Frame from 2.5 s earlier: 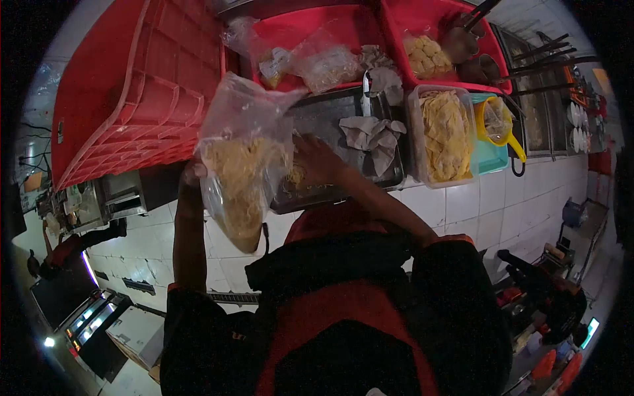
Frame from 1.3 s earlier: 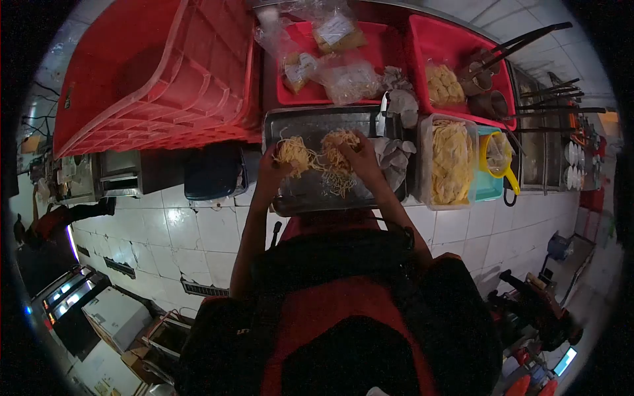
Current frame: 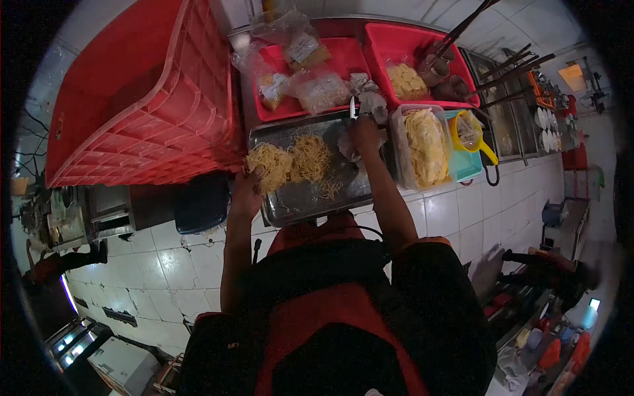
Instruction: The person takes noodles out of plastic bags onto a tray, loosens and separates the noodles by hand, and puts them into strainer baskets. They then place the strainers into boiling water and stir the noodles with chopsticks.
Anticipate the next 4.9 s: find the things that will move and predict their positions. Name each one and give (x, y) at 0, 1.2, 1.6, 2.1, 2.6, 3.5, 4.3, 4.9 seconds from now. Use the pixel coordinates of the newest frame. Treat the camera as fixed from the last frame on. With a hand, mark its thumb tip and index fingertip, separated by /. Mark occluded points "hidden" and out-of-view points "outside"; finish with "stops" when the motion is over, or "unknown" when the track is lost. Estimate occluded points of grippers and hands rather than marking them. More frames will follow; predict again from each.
clump of yellow noodles: (268, 165) (271, 164) (289, 166) (291, 167) (293, 171) (296, 168) (294, 172) (292, 175)
clump of yellow noodles: (310, 158) (322, 147) (332, 145) stops
crumpled grey paper sheet: (355, 145) (369, 119) stops
left hand: (260, 167)/(259, 153) (271, 170)/(266, 151) (280, 168)/(278, 152) (271, 169)/(269, 152) (275, 167)/(271, 159) (288, 172)/(286, 158) (288, 183)/(282, 173) (276, 179)/(273, 169)
right hand: (353, 124)/(357, 127) (324, 149)/(326, 134) (301, 166)/(300, 152) (307, 171)/(304, 148) (297, 164)/(296, 150) (300, 165)/(296, 154) (305, 173)/(305, 157) (305, 176)/(309, 164)

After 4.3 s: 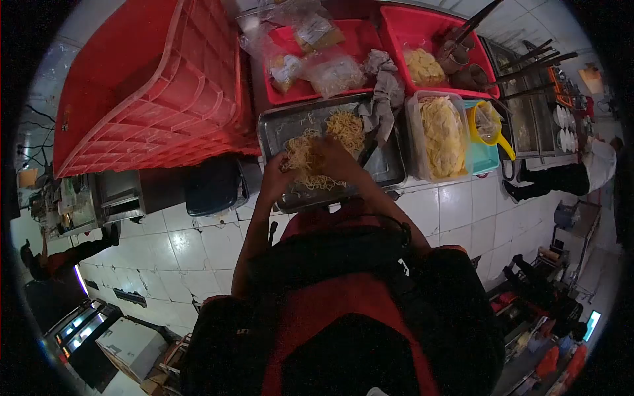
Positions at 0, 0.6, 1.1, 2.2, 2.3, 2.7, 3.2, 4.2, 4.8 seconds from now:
clump of yellow noodles: (304, 156) (303, 160) (298, 162) (332, 114) (346, 100) (395, 58) (516, 30) (476, 69) (471, 81)
left hand: (297, 168)/(292, 157) (285, 164)/(282, 153) (283, 167)/(281, 153) (291, 153)/(293, 146) (302, 148)/(299, 138) (340, 138)/(330, 112) (344, 136)/(341, 121) (347, 138)/(343, 123) (352, 135)/(347, 121)
right hand: (316, 158)/(316, 141) (315, 161)/(320, 149) (311, 172)/(305, 151) (331, 107)/(332, 94) (353, 86)/(349, 77) (404, 51)/(403, 34) unknown

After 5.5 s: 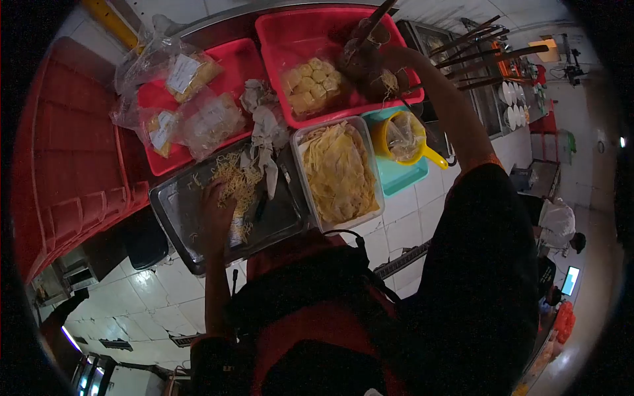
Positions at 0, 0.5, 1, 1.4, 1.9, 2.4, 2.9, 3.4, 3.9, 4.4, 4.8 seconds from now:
clump of yellow noodles: (236, 180) (235, 180) (235, 181) (235, 183) (234, 182) (233, 184) (235, 186) (226, 193) (217, 197) (225, 206) (204, 232)
crumpled grey paper sheet: (265, 146) (265, 146) (265, 146) (265, 146) (265, 146) (265, 146) (265, 146) (265, 146) (265, 146) (261, 160) (259, 154)
left hand: (232, 197)/(225, 183) (232, 197)/(224, 184) (233, 197)/(224, 182) (225, 198)/(215, 184) (228, 198)/(216, 184) (227, 197)/(217, 183) (225, 196)/(219, 185) (220, 204)/(205, 189) (210, 212)/(195, 198) (221, 206)/(204, 187) (200, 227)/(195, 221)
right hand: (379, 65)/(375, 57) (384, 70)/(390, 57) (394, 63)/(396, 56) (405, 81)/(406, 74) (388, 69)/(393, 72) (389, 76)/(389, 76) (395, 84)/(397, 80) (387, 58)/(388, 48) (397, 35)/(395, 27) (262, 148)/(258, 143) (258, 147)/(257, 138)

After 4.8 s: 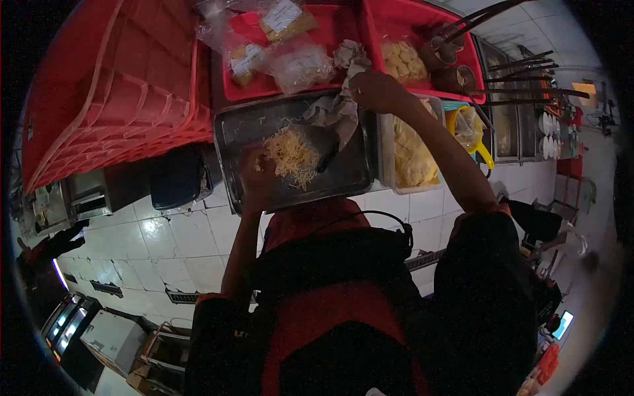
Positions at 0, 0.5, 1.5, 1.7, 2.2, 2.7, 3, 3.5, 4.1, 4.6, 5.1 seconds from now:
clump of yellow noodles: (290, 154) (266, 168) (288, 158) (288, 158) (288, 158) (288, 158) (288, 158) (279, 156) (287, 147) (289, 140) (310, 153)
crumpled grey paper sheet: (339, 109) (325, 111) (337, 128) (330, 124) (319, 157) (239, 123) (362, 110) (425, 134) stops
long-handled metal strainer basket: hidden hidden hidden hidden hidden hidden hidden hidden (497, 107) (528, 129) (521, 159)
left hand: (270, 158)/(268, 149) (291, 154)/(285, 135) (350, 97)/(346, 94) (327, 87)/(321, 83) (310, 109)/(302, 110) (205, 108)/(198, 113) (322, 103)/(324, 92) (270, 159)/(260, 145) (290, 155)/(273, 136) (288, 138)/(276, 127) (309, 175)/(310, 137)
right hand: (353, 96)/(353, 88) (345, 124)/(349, 115) (334, 146)/(340, 137) (341, 149)/(349, 144) (329, 126)/(328, 117) (345, 117)/(346, 115) (377, 122)/(404, 91) (439, 150)/(475, 148) (506, 117)/(508, 114) (559, 134)/(551, 129) (571, 182)/(568, 172)

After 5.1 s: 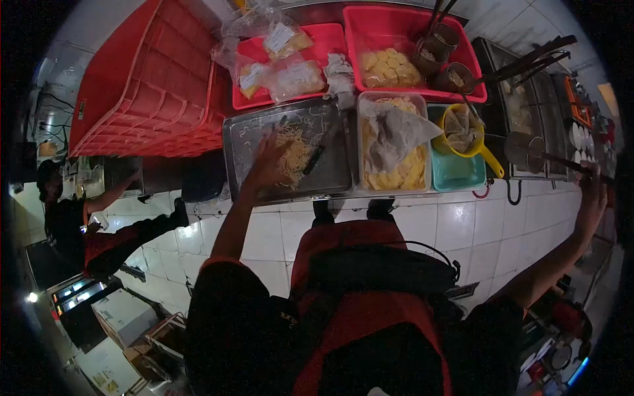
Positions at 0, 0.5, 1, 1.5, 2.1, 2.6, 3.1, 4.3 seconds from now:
clump of yellow noodles: (291, 152) (264, 138) (132, 127) (131, 211) (147, 210) (162, 209) (176, 167) (216, 146)
long-handled metal strainer basket: (525, 152) (507, 216) (163, 207) (164, 183) (177, 189) (189, 194) (201, 154) (230, 143)
left hand: (292, 174)/(291, 138) (270, 136)/(264, 120) (161, 96)/(160, 76) (225, 117)/(216, 94) (246, 114)/(247, 107) (230, 115)/(252, 116) (270, 160)/(269, 151) (322, 117)/(325, 105)

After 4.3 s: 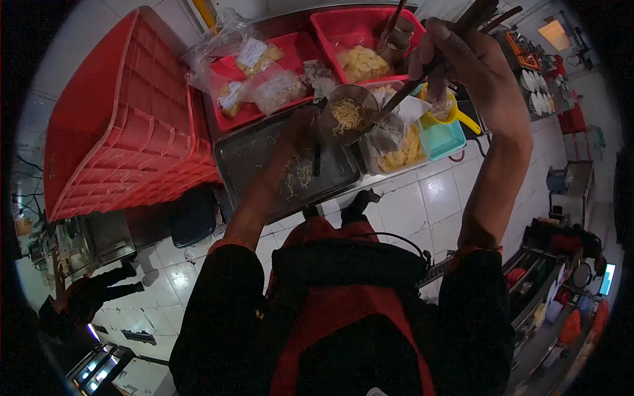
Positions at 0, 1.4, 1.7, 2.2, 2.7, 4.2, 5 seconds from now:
clump of yellow noodles: (347, 115) (391, 126) (385, 128) (382, 127) (371, 129) (373, 109) (362, 130)
long-handled metal strainer basket: (350, 115) (394, 125) (388, 127) (385, 126) (379, 128) (375, 106) (359, 129)
left hand: (311, 120)/(312, 109) (320, 116)/(315, 91) (342, 159)/(336, 130) (332, 125)/(329, 104) (328, 134)/(324, 121) (307, 62)/(311, 97) (248, 84)/(275, 112)
right hand: (441, 25)/(428, 56) (432, 29)/(429, 73) (423, 27)/(423, 70) (420, 36)/(417, 75) (407, 49)/(399, 76) (443, 64)/(429, 59) (464, 89)/(464, 71)

